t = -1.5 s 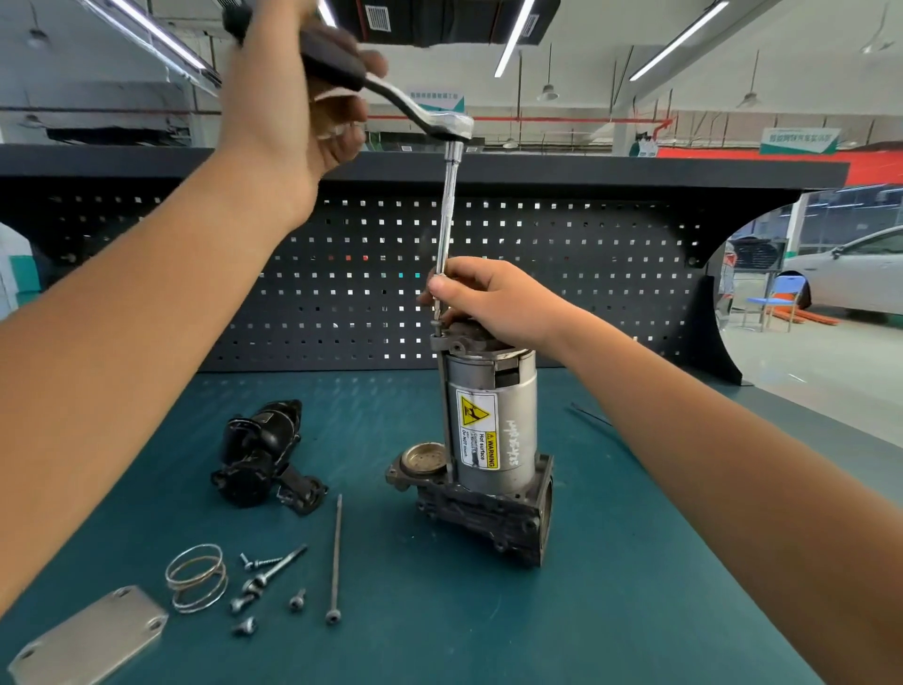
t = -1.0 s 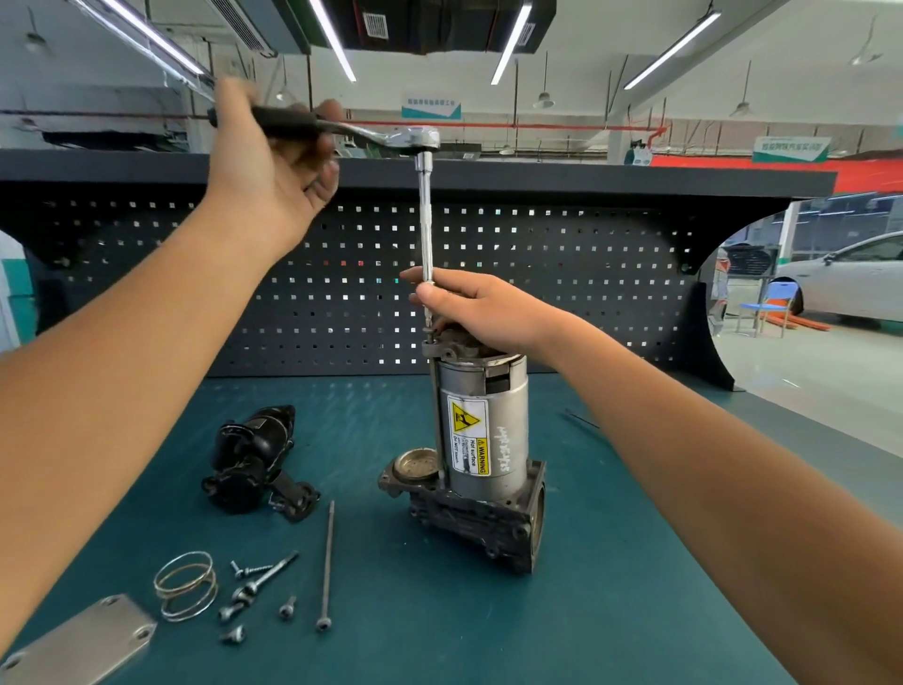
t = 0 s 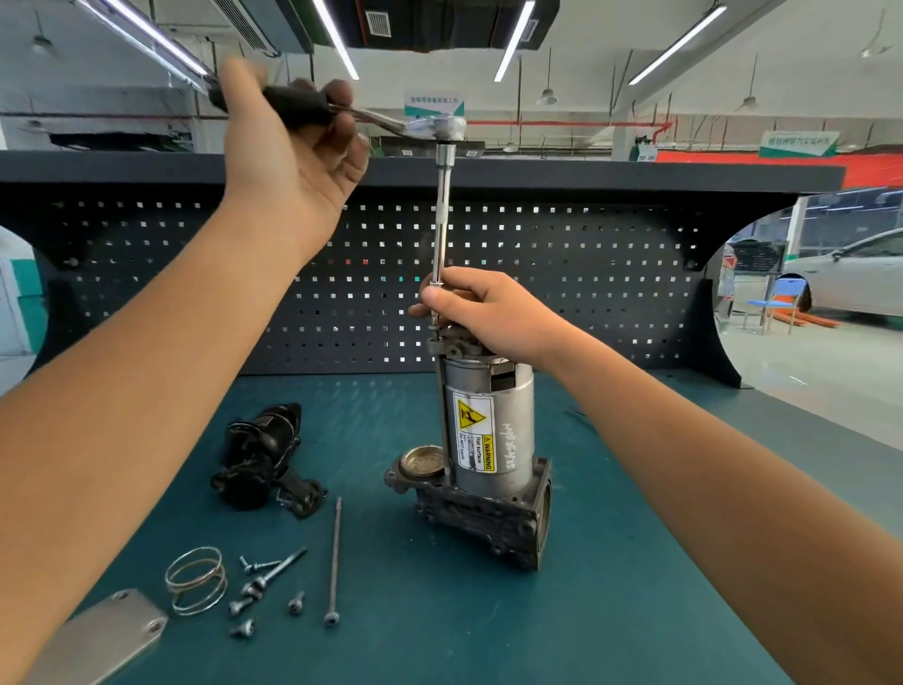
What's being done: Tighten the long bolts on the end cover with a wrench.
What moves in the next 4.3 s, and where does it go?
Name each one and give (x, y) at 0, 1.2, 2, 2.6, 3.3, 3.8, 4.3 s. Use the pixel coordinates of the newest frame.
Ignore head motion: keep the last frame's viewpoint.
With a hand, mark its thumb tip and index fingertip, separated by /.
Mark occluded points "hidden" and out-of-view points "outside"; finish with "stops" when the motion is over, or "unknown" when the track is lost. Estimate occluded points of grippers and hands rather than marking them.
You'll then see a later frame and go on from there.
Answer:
ratchet wrench with extension bar: (423, 129) (416, 132) (395, 133) (421, 133) (427, 132) (437, 134) (420, 133)
left hand: (266, 65)/(317, 81) (257, 74)/(318, 94) (241, 98)/(318, 106) (270, 62)/(326, 86) (279, 55)/(334, 83) (364, 56)/(387, 65) (295, 90)/(353, 106)
right hand: (420, 289)/(409, 300) (422, 286)/(400, 283) (418, 287)/(399, 270) (425, 285)/(407, 285) (428, 286)/(410, 279) (424, 280)/(415, 302) (434, 288)/(420, 297)

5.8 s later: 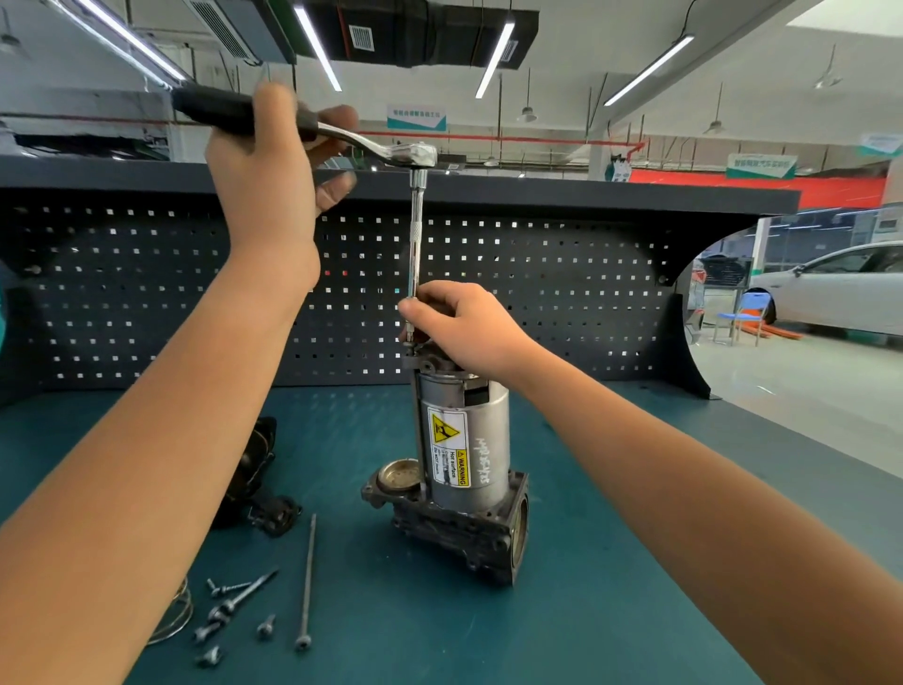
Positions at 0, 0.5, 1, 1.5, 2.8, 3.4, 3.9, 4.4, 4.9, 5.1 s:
ratchet wrench with extension bar: (399, 154) (401, 155) (367, 161) (377, 157) (378, 155) (409, 155) (403, 157) (375, 163) (382, 158) (389, 161)
left hand: (285, 97)/(293, 109) (291, 98)/(297, 112) (263, 122)/(271, 131) (262, 125)/(302, 135) (263, 115)/(296, 121) (315, 89)/(340, 109) (342, 93)/(348, 99) (291, 144)/(330, 156) (295, 122)/(320, 131) (310, 123)/(331, 129)
right hand: (398, 297)/(397, 316) (402, 304)/(407, 311) (400, 308)/(391, 312) (398, 296)/(384, 287) (397, 298)/(389, 293) (394, 298)/(397, 298) (395, 302)/(398, 301) (398, 300)/(390, 301) (400, 291)/(383, 295) (399, 294)/(393, 303)

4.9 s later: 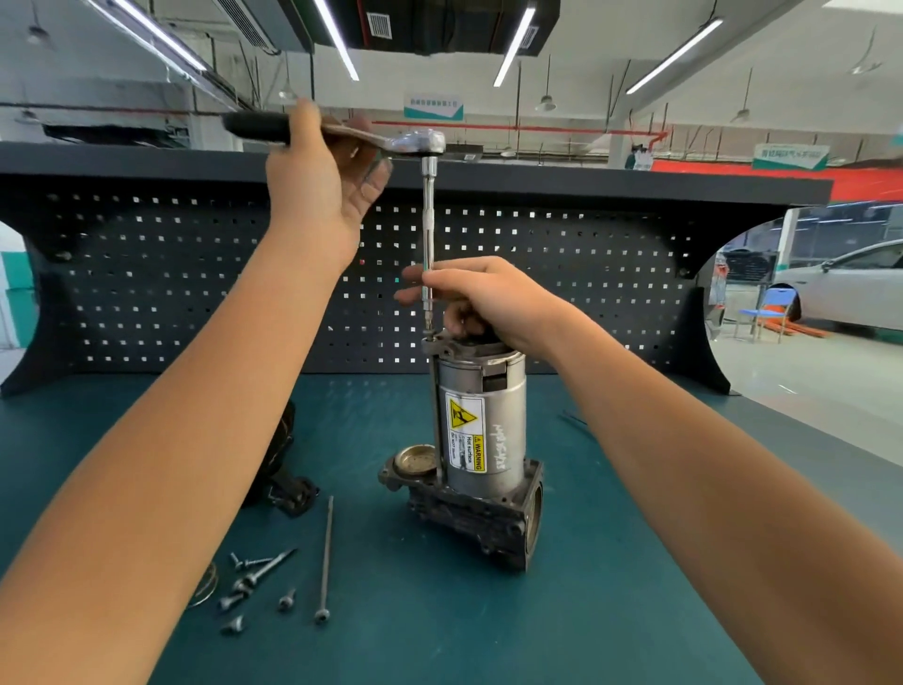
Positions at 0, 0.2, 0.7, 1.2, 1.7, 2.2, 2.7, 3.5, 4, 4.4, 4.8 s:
ratchet wrench with extension bar: (405, 143) (411, 145) (396, 150) (423, 141) (413, 143) (420, 146) (401, 150) (402, 144) (397, 147) (436, 146) (394, 151)
left hand: (320, 107)/(344, 115) (334, 107)/(355, 114) (326, 141)/(356, 152) (339, 86)/(350, 100) (357, 79)/(354, 87) (355, 107)/(388, 117) (325, 113)/(355, 122) (329, 121)/(362, 121) (337, 135)/(368, 129) (420, 98)/(421, 126) (332, 145)/(358, 138)
right hand: (420, 276)/(403, 281) (419, 280)/(413, 288) (420, 280)/(404, 284) (412, 282)/(416, 292) (420, 286)/(422, 285) (420, 281)/(413, 293) (425, 277)/(410, 279) (416, 289)/(409, 295) (419, 287)/(406, 282) (411, 289)/(415, 297) (418, 288)/(410, 291)

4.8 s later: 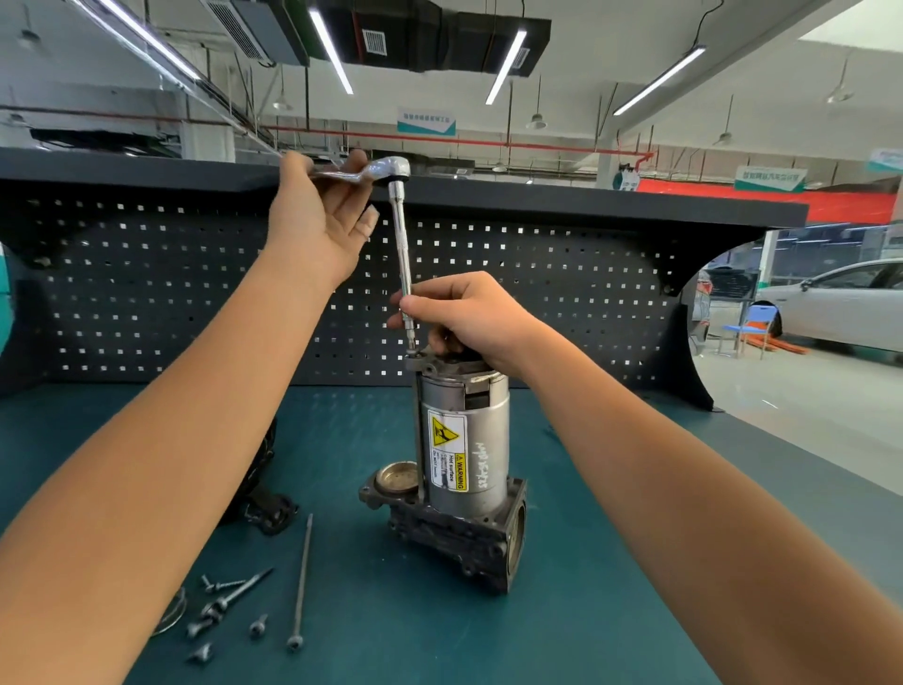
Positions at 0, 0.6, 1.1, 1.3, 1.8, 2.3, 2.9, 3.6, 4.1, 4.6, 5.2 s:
ratchet wrench with extension bar: (380, 168) (367, 174) (385, 166) (422, 169) (389, 165) (418, 169) (401, 166) (412, 169) (364, 172) (395, 169) (391, 169)
left hand: (317, 160)/(344, 154) (307, 167)/(341, 165) (346, 125)/(348, 131) (409, 127)/(402, 149) (364, 162)/(381, 167) (382, 124)/(356, 112) (379, 132)/(332, 109) (392, 128)/(371, 116) (344, 171)/(366, 172) (315, 66)/(278, 59) (251, 113)/(270, 158)
right hand: (402, 304)/(393, 307) (402, 293)/(388, 302) (396, 299)/(396, 307) (394, 295)/(404, 305) (399, 304)/(392, 315) (399, 300)/(398, 308) (394, 302)/(403, 306) (397, 308)/(405, 305) (399, 308)/(390, 309) (395, 301)/(411, 304) (402, 296)/(393, 304)

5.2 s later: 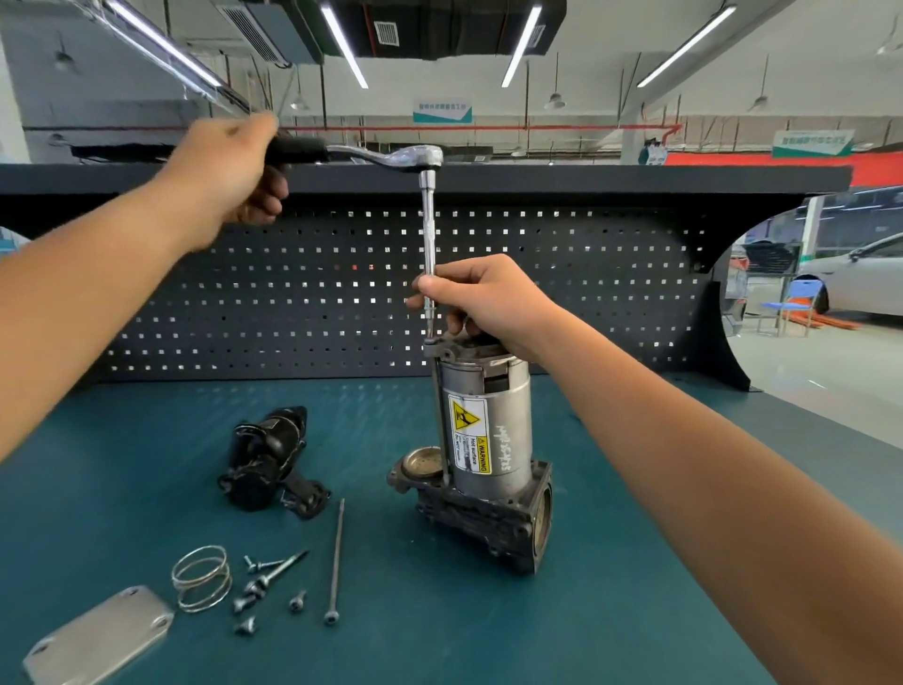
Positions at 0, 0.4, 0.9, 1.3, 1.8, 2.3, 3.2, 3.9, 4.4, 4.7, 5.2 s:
ratchet wrench with extension bar: (402, 157) (418, 150) (407, 159) (396, 156) (399, 157) (394, 162) (388, 165) (382, 162) (414, 195) (387, 158) (393, 160)
left hand: (265, 111)/(286, 154) (312, 7)/(341, 62) (269, 77)/(288, 112) (240, 84)/(281, 104) (319, 37)/(326, 96) (272, 116)/(292, 135) (278, 151)/(316, 169) (228, 104)/(261, 118) (428, 52)/(435, 102) (243, 63)/(287, 96) (217, 121)/(278, 140)
right hand: (419, 282)/(410, 291) (411, 284)/(407, 295) (417, 287)/(415, 301) (417, 286)/(403, 279) (417, 293)/(419, 288) (414, 288)/(406, 301) (419, 295)/(408, 301) (412, 291)/(406, 294) (415, 289)/(410, 284) (414, 288)/(409, 287) (411, 304)/(415, 292)

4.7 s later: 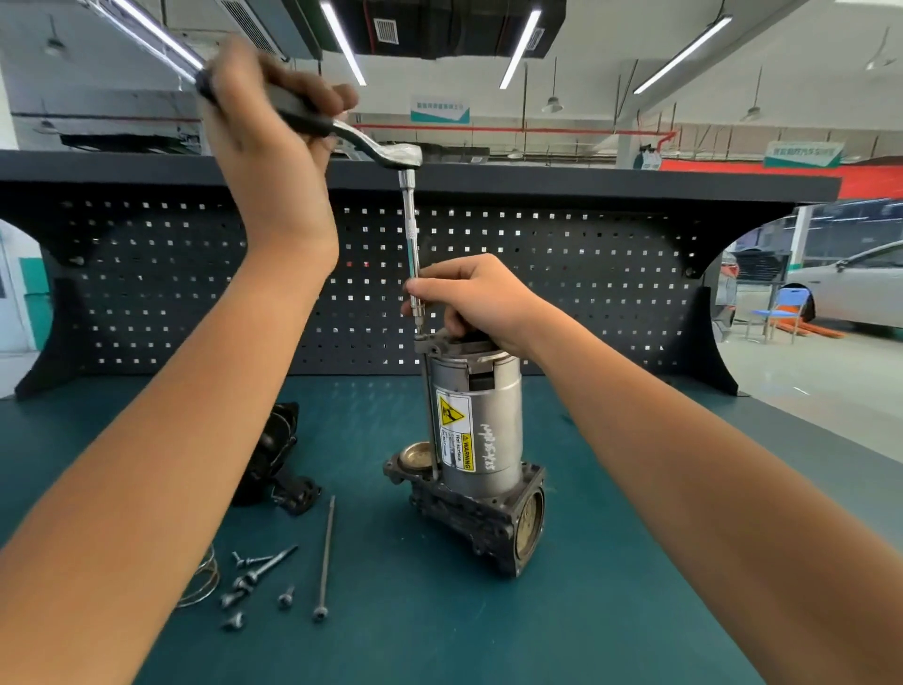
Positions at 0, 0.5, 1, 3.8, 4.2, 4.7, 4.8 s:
ratchet wrench with extension bar: (387, 154) (392, 157) (414, 155) (397, 163) (385, 167) (367, 172) (364, 173)
left hand: (244, 53)/(288, 88) (215, 112)/(277, 133) (310, 45)/(338, 87) (276, 146)/(307, 148) unknown
right hand: (409, 285)/(405, 284) (406, 301)/(411, 289) (412, 377)/(428, 317) (420, 367)/(429, 340) (412, 365)/(429, 331) (417, 393)/(434, 318) (417, 384)/(435, 323)

